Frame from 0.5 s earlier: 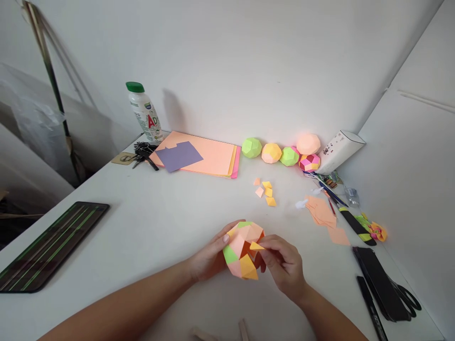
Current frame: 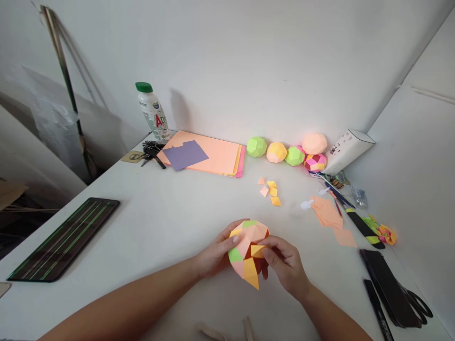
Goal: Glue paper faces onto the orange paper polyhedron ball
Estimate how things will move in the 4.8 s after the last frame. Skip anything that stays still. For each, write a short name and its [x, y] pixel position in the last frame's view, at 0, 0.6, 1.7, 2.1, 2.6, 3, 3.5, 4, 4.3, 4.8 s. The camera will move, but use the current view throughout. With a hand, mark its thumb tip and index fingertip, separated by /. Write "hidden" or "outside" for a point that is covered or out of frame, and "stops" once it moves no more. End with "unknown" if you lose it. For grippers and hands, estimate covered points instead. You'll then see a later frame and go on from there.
right hand: [264, 250]/[257, 249] [263, 250]/[254, 250] [256, 249]/[262, 249] [260, 246]/[268, 249] [259, 246]/[268, 249] [259, 248]/[268, 247] [259, 248]/[268, 247] [259, 248]/[267, 245] [259, 248]/[266, 236] [260, 249]/[263, 228]

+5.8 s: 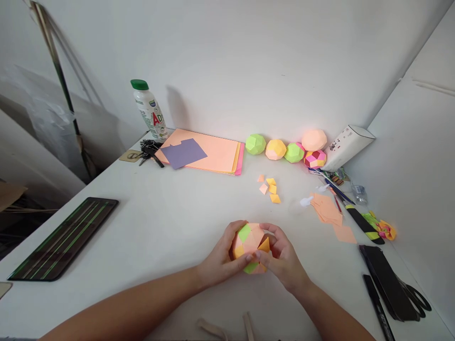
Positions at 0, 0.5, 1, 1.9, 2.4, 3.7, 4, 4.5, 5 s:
unfinished peach, yellow and green paper ball: [251, 248] [251, 247] [249, 249] [247, 253] [248, 254] [247, 256] stops
yellow folded paper piece: [264, 245] [263, 244] [264, 247] [251, 249] [246, 248] [243, 251] [244, 253] [245, 258] [245, 261]
left hand: [251, 253]/[250, 224] [248, 251]/[246, 224] [249, 256]/[245, 223] [245, 255]/[249, 244] [240, 246]/[239, 255] [235, 245]/[236, 257] [235, 247]/[236, 260] [242, 256]/[239, 263] [241, 258]/[241, 265]
right hand: [256, 250]/[260, 229] [261, 248]/[261, 222] [256, 258]/[258, 224] [260, 260]/[252, 240] [259, 259]/[255, 249] [257, 264]/[265, 273] [256, 266]/[262, 271] [252, 267]/[256, 272] [254, 272]/[261, 273]

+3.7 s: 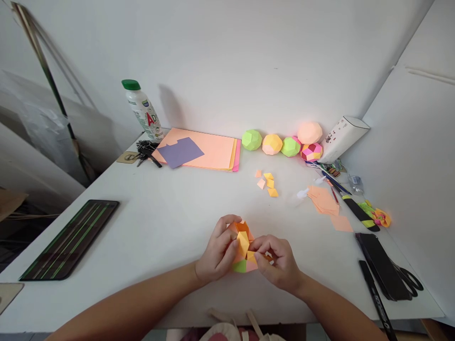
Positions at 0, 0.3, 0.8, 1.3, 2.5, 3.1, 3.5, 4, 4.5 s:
yellow folded paper piece: [242, 243] [243, 245] [244, 249] [245, 252] [252, 236] [252, 242] [256, 246] [256, 246] [261, 235]
left hand: [234, 238]/[235, 249] [234, 240]/[236, 251] [242, 247]/[239, 255] [241, 250]/[240, 256] [257, 272]/[248, 219] [258, 266]/[250, 223] [260, 274]/[254, 229] [260, 273]/[254, 228] [258, 278]/[247, 216]
right hand: [256, 255]/[263, 263] [255, 256]/[261, 261] [251, 258]/[255, 262] [254, 262]/[261, 263] [255, 238]/[262, 247] [251, 248]/[257, 251] [248, 250]/[253, 254] [247, 249]/[253, 254] [253, 244]/[250, 244]

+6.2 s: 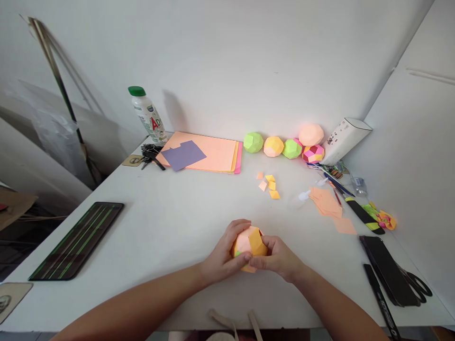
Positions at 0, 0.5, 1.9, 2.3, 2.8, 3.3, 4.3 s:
unfinished peach, yellow and green paper ball: [250, 248] [253, 249] [256, 260] [256, 263] [258, 272] [257, 277] [259, 281]
yellow folded paper piece: [256, 241] [258, 250] [259, 254] [257, 250] [261, 259] [264, 264] [265, 272]
small clear glue bottle: [302, 197] [302, 197] [302, 197] [302, 197] [288, 205] [283, 228] [274, 239]
left hand: [249, 256]/[253, 227] [242, 240]/[250, 217] [250, 259]/[249, 261] [248, 245]/[243, 253] [252, 250]/[254, 252] [255, 253]/[248, 263] [256, 261]/[252, 268]
right hand: [249, 262]/[252, 258] [253, 272]/[260, 266] [260, 257]/[252, 246] [306, 207]/[311, 202] [283, 212]/[288, 197] [300, 231]/[287, 220] [292, 252]/[278, 232]

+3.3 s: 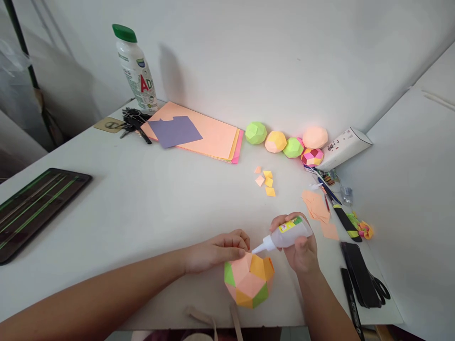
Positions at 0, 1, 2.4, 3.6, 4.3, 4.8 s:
unfinished peach, yellow and green paper ball: [249, 278] [250, 283] [250, 285] [250, 286] [249, 273] [244, 266]
yellow folded paper piece: [257, 266] [258, 274] [257, 275] [257, 274] [256, 263] [250, 259]
small clear glue bottle: [289, 233] [282, 245] [283, 246] [284, 244] [292, 211] [293, 200]
left hand: [250, 253]/[240, 262] [250, 261]/[243, 268] [250, 262]/[244, 268] [248, 262]/[242, 267] [245, 254]/[239, 259] [240, 249]/[234, 254]
right hand: [304, 237]/[289, 223] [296, 260]/[280, 235] [294, 258]/[278, 234] [293, 253]/[280, 232] [296, 212]/[295, 207] [291, 202]/[291, 195]

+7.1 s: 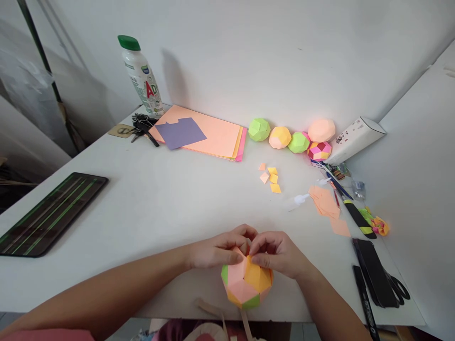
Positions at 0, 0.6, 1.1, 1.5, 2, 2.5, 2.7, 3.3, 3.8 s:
unfinished peach, yellow and green paper ball: [247, 278] [248, 276] [249, 277] [225, 288] stops
left hand: [248, 262]/[241, 264] [251, 258]/[250, 262] [250, 260]/[250, 264] [246, 229]/[256, 237] [249, 221]/[253, 240] [250, 222]/[251, 241] [250, 223]/[250, 241] [253, 241]/[248, 242] [255, 239]/[248, 241]
right hand: [252, 262]/[251, 258] [251, 253]/[254, 252] [251, 253]/[253, 252] [254, 238]/[255, 239] [253, 239]/[254, 241] [251, 242]/[253, 244] [251, 242]/[252, 244] [250, 235]/[255, 241] [251, 234]/[252, 241]

